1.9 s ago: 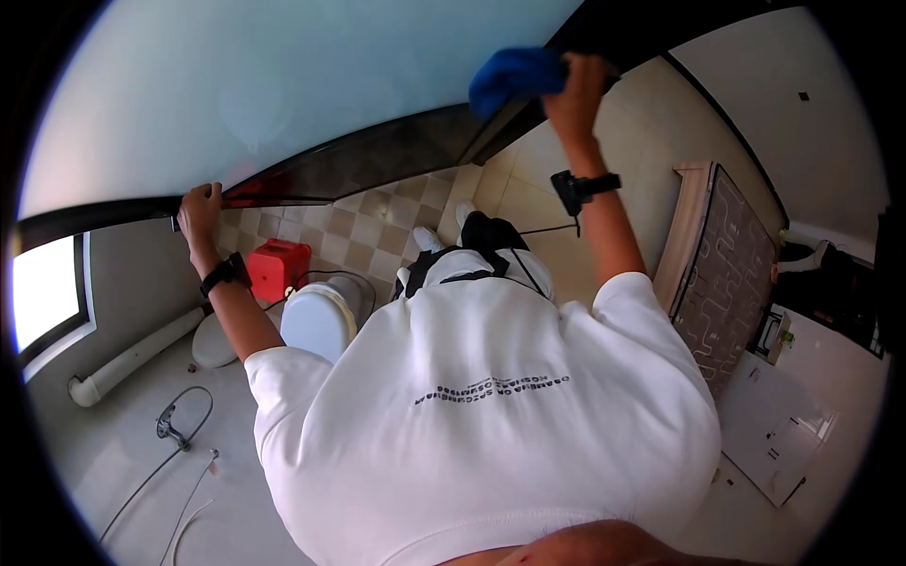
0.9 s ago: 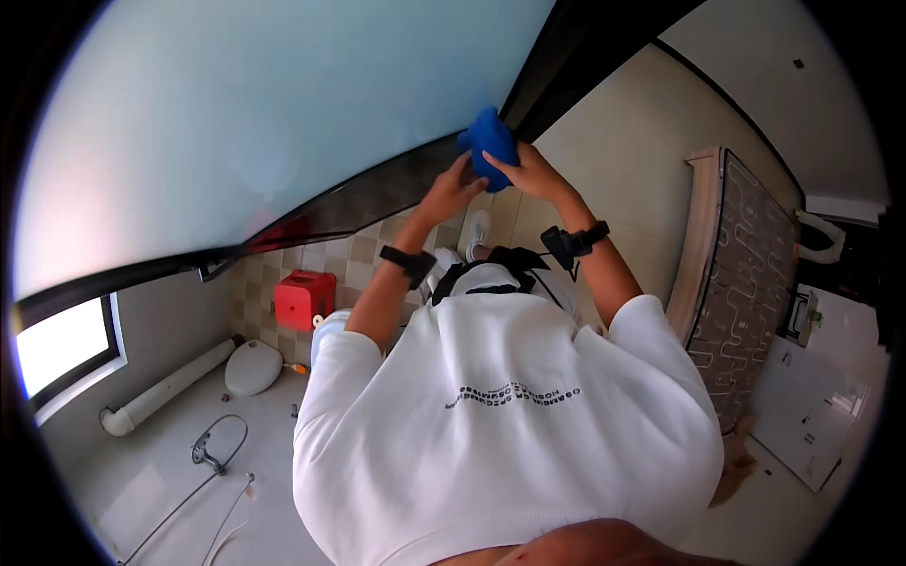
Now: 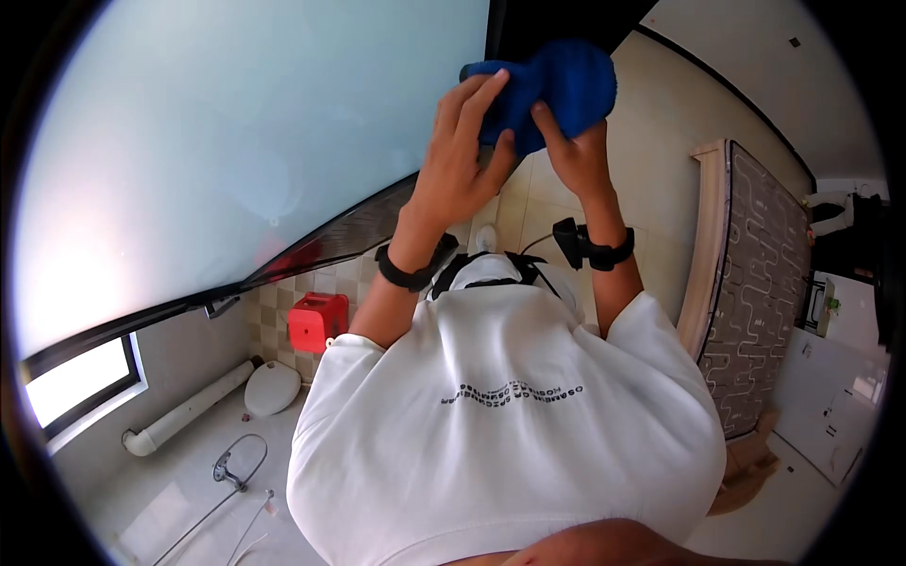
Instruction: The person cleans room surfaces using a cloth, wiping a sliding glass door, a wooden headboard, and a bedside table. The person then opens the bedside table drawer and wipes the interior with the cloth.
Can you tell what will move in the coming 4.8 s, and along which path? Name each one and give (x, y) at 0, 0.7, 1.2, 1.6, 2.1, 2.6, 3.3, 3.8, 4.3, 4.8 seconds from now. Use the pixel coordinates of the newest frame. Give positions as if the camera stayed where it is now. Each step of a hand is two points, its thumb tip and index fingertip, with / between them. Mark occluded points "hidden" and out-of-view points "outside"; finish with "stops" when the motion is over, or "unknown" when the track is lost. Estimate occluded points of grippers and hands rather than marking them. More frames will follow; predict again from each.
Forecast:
blue cleaning cloth: (549, 93) (516, 131) (513, 145) (592, 74) (545, 129) (470, 220) (403, 226) (374, 239) (280, 265) (361, 233)
black-framed frosted glass door: (290, 163) (290, 163) (290, 163) (290, 163) (290, 163) (290, 163) (293, 193) (294, 183) (292, 184) (279, 190)
left hand: (501, 129)/(502, 76) (482, 173)/(488, 126) (487, 172)/(497, 139) (417, 127)/(433, 115) (422, 145)/(426, 149) (343, 250)/(344, 253) (198, 284)/(196, 281) (198, 274)/(197, 283) stops
right hand: (533, 107)/(536, 101) (512, 136)/(513, 129) (514, 143)/(520, 144) (564, 67)/(575, 60) (541, 124)/(554, 113) (469, 205)/(482, 199) (379, 219)/(381, 212) (365, 233)/(375, 218) (268, 264)/(267, 257) (337, 231)/(343, 233)

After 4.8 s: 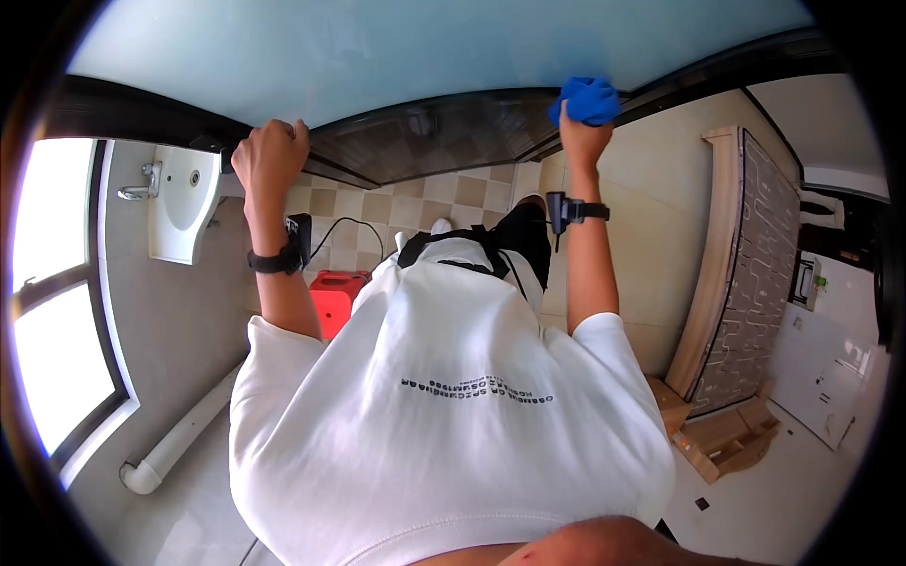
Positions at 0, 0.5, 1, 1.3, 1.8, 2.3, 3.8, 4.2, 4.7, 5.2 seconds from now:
blue cleaning cloth: (587, 102) (411, 107) (509, 37) (457, 114) (472, 109) (454, 122) (573, 62) (611, 63) (526, 46) (406, 179)
black-framed frosted glass door: (432, 57) (411, 41) (395, 50) (406, 58) (412, 62) (385, 38) stops
left hand: (304, 120)/(288, 142) (296, 125)/(283, 145) (298, 125)/(286, 147) (300, 127)/(288, 149) (300, 142)/(288, 148) (365, 164)/(360, 129) unknown
right hand: (551, 97)/(559, 100) (413, 107)/(431, 103) (474, 60)/(498, 56) (449, 96)/(468, 103) (467, 80)/(466, 85) (427, 130)/(426, 122) (543, 63)/(562, 54) (553, 60)/(571, 59) (503, 43)/(518, 31) (437, 147)/(481, 124)

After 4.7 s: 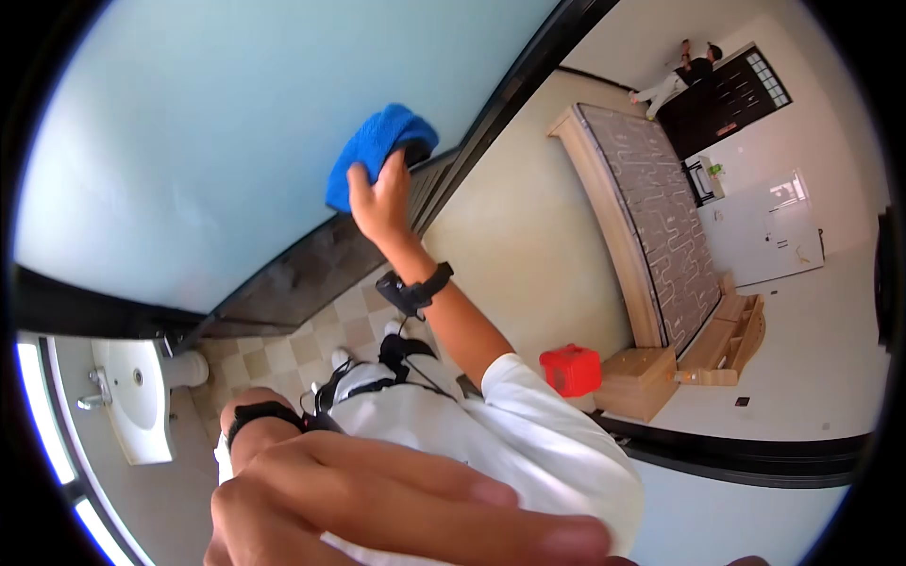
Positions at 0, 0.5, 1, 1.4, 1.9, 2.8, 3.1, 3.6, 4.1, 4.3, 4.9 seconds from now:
blue cleaning cloth: (379, 151) (333, 307) (447, 276) (457, 247) (494, 263) (546, 288) (526, 295) (457, 221) (313, 184) (359, 138) (359, 138)
left hand: outside outside outside/(199, 546) (246, 542)/(231, 496) (280, 520)/(285, 478) (328, 514)/(352, 486) (305, 509)/(332, 488) (238, 493)/(257, 480) (184, 489)/(190, 482) (176, 474)/(183, 468) (157, 457)/(162, 455)
right hand: (361, 158)/(368, 141) (348, 270)/(371, 234) (406, 187)/(468, 105) (362, 207)/(393, 147) (388, 214)/(411, 161) (436, 231)/(453, 187) (460, 242)/(479, 195) (498, 167)/(513, 131) (317, 176)/(336, 145) (338, 157)/(358, 126) (342, 149)/(355, 121)

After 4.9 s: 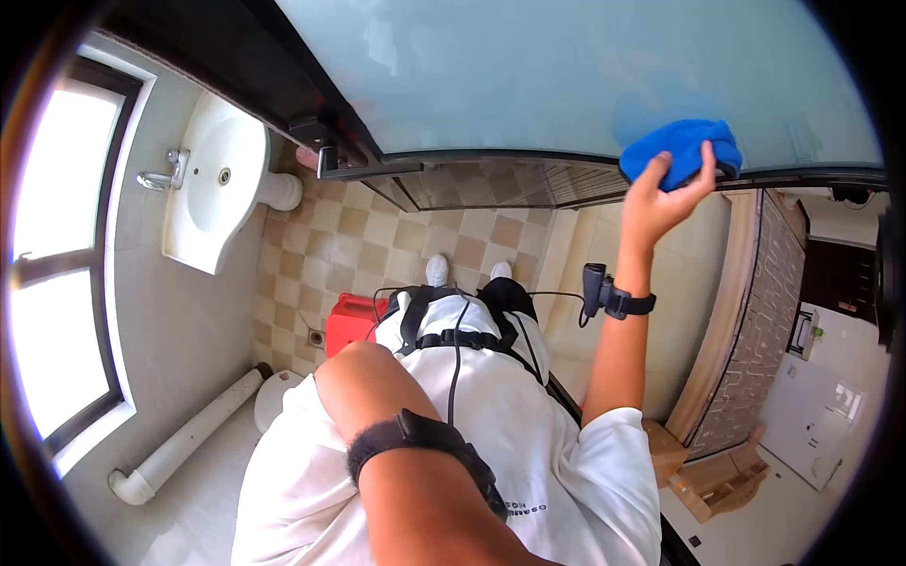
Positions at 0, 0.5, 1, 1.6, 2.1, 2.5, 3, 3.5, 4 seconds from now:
blue cleaning cloth: (679, 151) (627, 185) (629, 161) (830, 371) (805, 506) (795, 491) (609, 277) (659, 223) (571, 191)
black-framed frosted glass door: (545, 85) (545, 85) (545, 85) (545, 85) (545, 85) (545, 85) (545, 85) (545, 85) (538, 15)
right hand: (652, 144)/(687, 132) (637, 166)/(661, 150) (662, 163)/(678, 143) unknown

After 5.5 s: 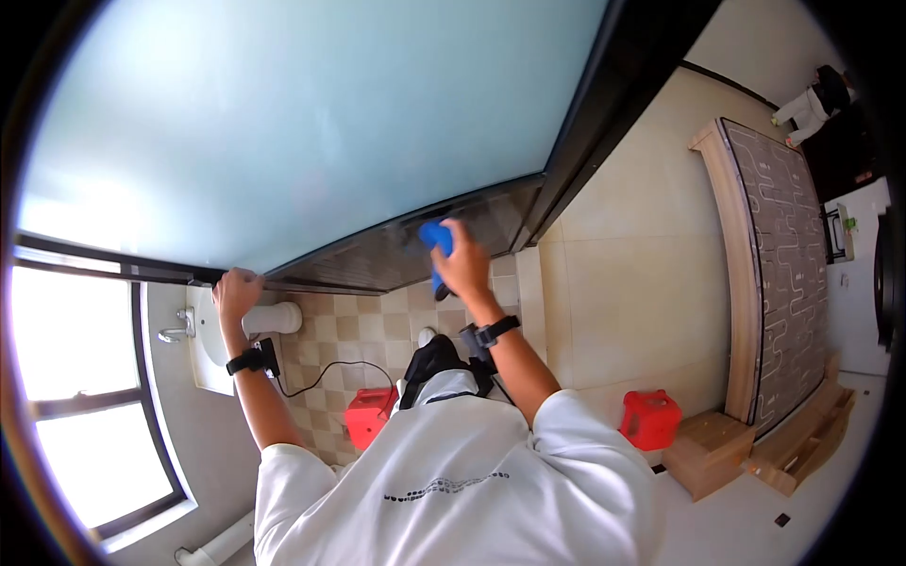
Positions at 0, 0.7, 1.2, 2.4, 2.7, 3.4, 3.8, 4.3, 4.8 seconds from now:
blue cleaning cloth: (437, 249) (550, 207) (604, 154) (645, 96) outside (682, 49) outside (653, 87) (722, 35)
black-framed frosted glass door: (333, 141) (352, 154) outside stops
left hand: (258, 275)/(252, 279) (261, 281)/(253, 290) (488, 258)/(495, 243) (641, 181)/(627, 130) (719, 102)/(705, 35) (700, 128)/(687, 75) (755, 28)/outside (679, 146)/(666, 106) (740, 114)/(692, 58)
right hand: (442, 243)/(447, 222) (554, 195)/(566, 183) (591, 168)/(614, 140) (641, 98)/(651, 78) unknown

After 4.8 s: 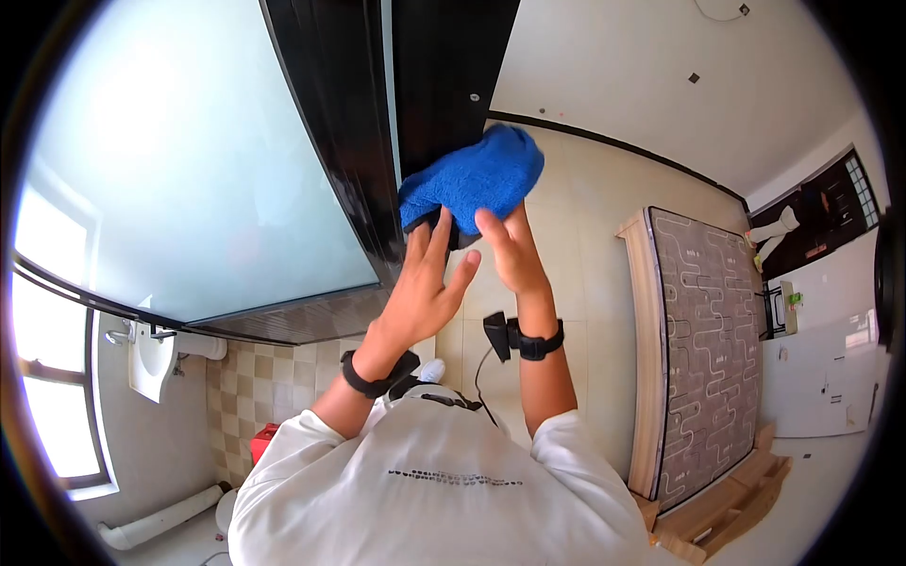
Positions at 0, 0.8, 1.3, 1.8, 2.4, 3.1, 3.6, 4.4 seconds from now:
blue cleaning cloth: (473, 181) (434, 280) (431, 254) (446, 300) (635, 414) (727, 446) (752, 451) (749, 513)
left hand: (478, 260)/(442, 208) (438, 313)/(436, 283) (449, 295)/(448, 270) (450, 309)/(455, 295) (634, 431)/(652, 410) (726, 436)/(739, 431) (745, 439)/(748, 436) (756, 505)/(751, 514)
right hand: (472, 193)/(467, 170) (429, 287)/(434, 274) (429, 272)/(435, 261) (471, 314)/(474, 303) (646, 407)/(629, 412) (730, 449)/(722, 441) (754, 454)/(752, 456) (744, 519)/(743, 519)

